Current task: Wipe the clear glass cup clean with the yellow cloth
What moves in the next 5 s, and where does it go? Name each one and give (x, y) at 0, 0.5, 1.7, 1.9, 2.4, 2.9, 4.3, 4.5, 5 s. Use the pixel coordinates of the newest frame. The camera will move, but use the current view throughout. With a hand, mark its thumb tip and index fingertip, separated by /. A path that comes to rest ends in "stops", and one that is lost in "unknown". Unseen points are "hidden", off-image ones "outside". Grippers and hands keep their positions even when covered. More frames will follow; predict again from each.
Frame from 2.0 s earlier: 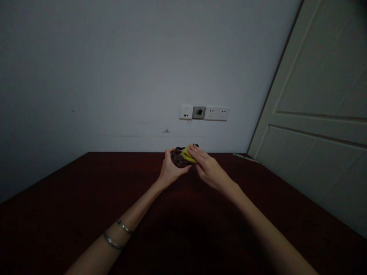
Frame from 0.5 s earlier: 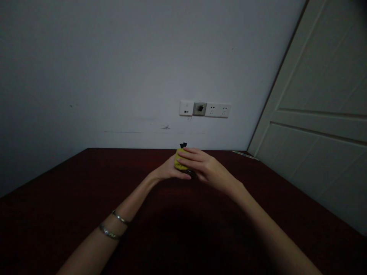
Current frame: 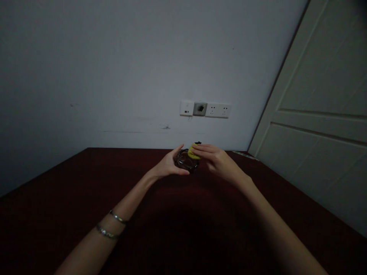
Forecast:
clear glass cup: (186, 160) (179, 152) (181, 153) (181, 152) (184, 152) (185, 155) (183, 151) (183, 150) (187, 143)
yellow cloth: (194, 153) (191, 156) (199, 158) (198, 158) (197, 166) (196, 169) (198, 155) (198, 153) (199, 148)
left hand: (189, 174)/(186, 144) (186, 163)/(178, 142) (187, 163)/(180, 146) (188, 162)/(179, 144) (190, 163)/(183, 144) (189, 168)/(185, 148) (190, 165)/(184, 141) (191, 165)/(186, 140) (193, 158)/(190, 128)
right hand: (207, 158)/(190, 151) (205, 162)/(187, 149) (201, 158)/(195, 145) (200, 158)/(196, 145) (195, 147)/(188, 151) (191, 150)/(187, 153) (196, 148)/(195, 138) (195, 154)/(194, 140) (200, 136)/(199, 130)

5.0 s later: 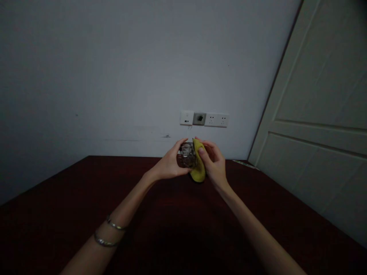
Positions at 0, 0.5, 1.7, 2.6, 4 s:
yellow cloth: (198, 161) (198, 156) (194, 155) (204, 164) (201, 166)
right hand: (199, 150)/(198, 144) (192, 158)/(190, 143) (189, 161)/(185, 146) (200, 146)/(194, 137) (196, 153)/(193, 141)

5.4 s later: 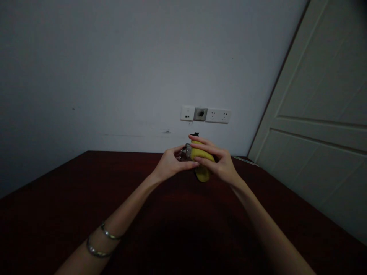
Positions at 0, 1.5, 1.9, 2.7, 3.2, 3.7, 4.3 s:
left hand: (199, 166)/(196, 150) (197, 173)/(194, 144) (199, 175)/(195, 141) (192, 168)/(195, 143) (199, 173)/(193, 143) (202, 175)/(198, 148) (202, 173)/(197, 148)
right hand: (195, 157)/(191, 144) (202, 149)/(195, 137) (202, 146)/(197, 137) (195, 149)/(193, 139) (198, 147)/(195, 137) (202, 147)/(197, 138) (196, 150)/(192, 140)

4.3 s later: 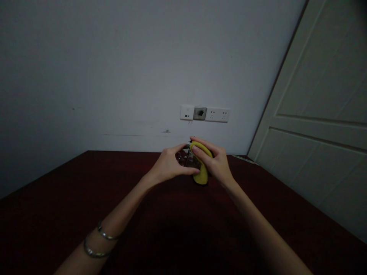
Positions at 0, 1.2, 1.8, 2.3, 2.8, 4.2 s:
left hand: (199, 171)/(194, 147) (198, 166)/(195, 151) (195, 164)/(194, 150) (194, 169)/(192, 150) (190, 153)/(190, 156) (197, 173)/(193, 142)
right hand: (193, 149)/(189, 139) (197, 147)/(192, 139) (194, 153)/(190, 143) (195, 147)/(190, 141) (183, 171)/(191, 134) (194, 151)/(189, 141)

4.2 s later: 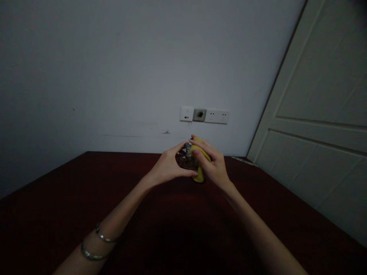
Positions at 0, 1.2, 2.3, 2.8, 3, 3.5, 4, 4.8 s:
left hand: (197, 174)/(193, 143) (192, 172)/(191, 151) (199, 173)/(194, 145) (198, 174)/(195, 145) (196, 161)/(193, 149) (193, 180)/(196, 152) (196, 175)/(189, 145) (194, 174)/(191, 143)
right hand: (194, 152)/(188, 142) (185, 162)/(181, 149) (195, 157)/(191, 144) (206, 147)/(196, 138) (185, 177)/(192, 139) (187, 170)/(195, 137) (187, 161)/(192, 137) (192, 157)/(187, 144)

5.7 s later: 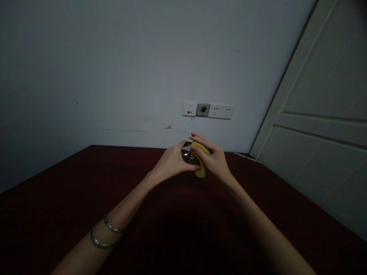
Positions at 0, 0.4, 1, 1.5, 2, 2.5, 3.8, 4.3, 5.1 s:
yellow cloth: (201, 159) (201, 159) (204, 162) (205, 160) (200, 157) (201, 155) (203, 162) (204, 162) (196, 151)
left hand: (198, 167)/(192, 145) (200, 166)/(195, 146) (199, 174)/(199, 147) (201, 170)/(200, 149) (196, 154)/(196, 151) (198, 169)/(187, 135) (194, 170)/(197, 140) (195, 172)/(197, 140) (194, 167)/(192, 141)
right hand: (191, 149)/(188, 138) (195, 147)/(192, 138) (201, 146)/(196, 137) (204, 142)/(198, 136) (185, 172)/(192, 136) (190, 156)/(197, 131) (198, 142)/(193, 135) (198, 143)/(193, 136) (191, 151)/(188, 138)

